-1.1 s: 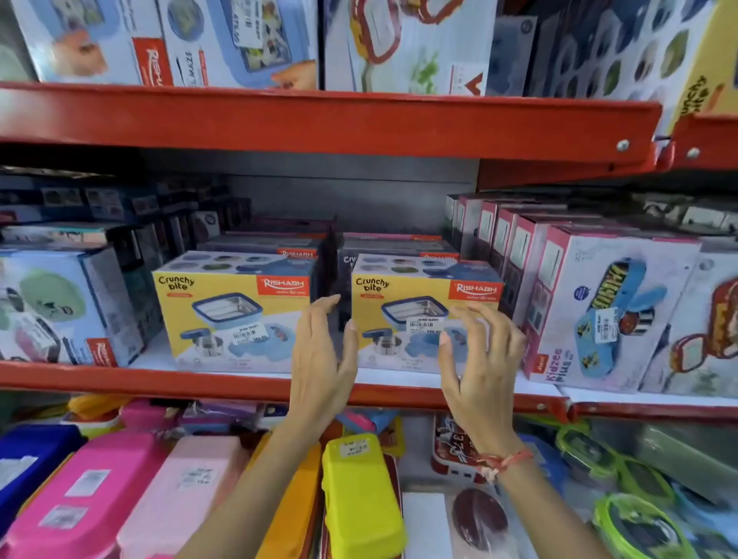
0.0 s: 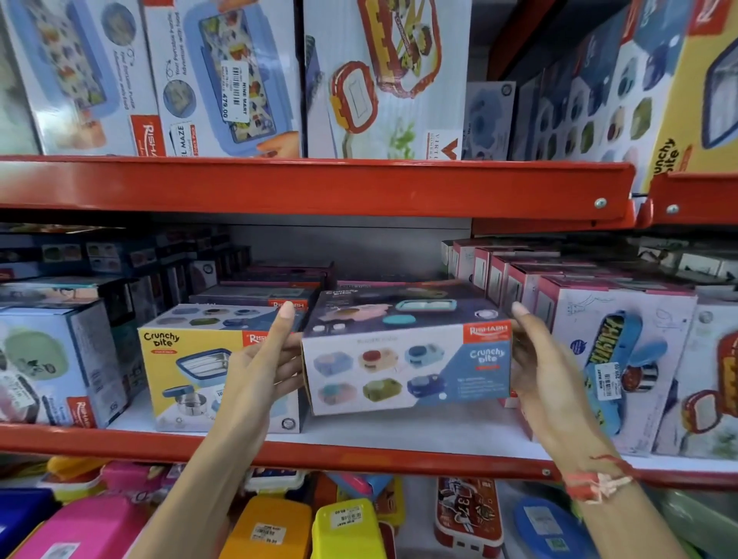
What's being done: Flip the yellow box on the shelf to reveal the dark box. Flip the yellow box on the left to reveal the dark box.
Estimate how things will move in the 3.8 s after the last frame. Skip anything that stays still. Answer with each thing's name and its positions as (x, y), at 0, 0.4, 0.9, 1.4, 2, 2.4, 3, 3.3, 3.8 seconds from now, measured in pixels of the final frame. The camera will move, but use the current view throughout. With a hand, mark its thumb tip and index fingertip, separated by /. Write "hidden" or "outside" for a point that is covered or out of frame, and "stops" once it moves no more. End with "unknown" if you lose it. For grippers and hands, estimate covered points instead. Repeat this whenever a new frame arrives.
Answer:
yellow and dark Crunchy Bite box: (406, 346) (403, 353) (397, 370) (388, 372) stops
yellow and dark Crunchy Bite box: (213, 367) (213, 367) (213, 367) (213, 367) (201, 367) (192, 355) (209, 369) (205, 372) (184, 381)
left hand: (297, 316)/(311, 360) (337, 385)/(322, 329) (321, 405)/(318, 351) (218, 387)/(227, 367) (81, 331)/(133, 361) (74, 311)/(102, 341) (135, 381)/(131, 342) (122, 376)/(123, 342) (61, 376)/(112, 353)
right hand: (510, 310)/(492, 335) (470, 361)/(480, 326) (453, 394)/(468, 366) (330, 383)/(328, 366) (275, 329)/(267, 347) (270, 300)/(263, 306) (262, 372)/(281, 325) (252, 378)/(284, 337) (244, 389)/(273, 350)

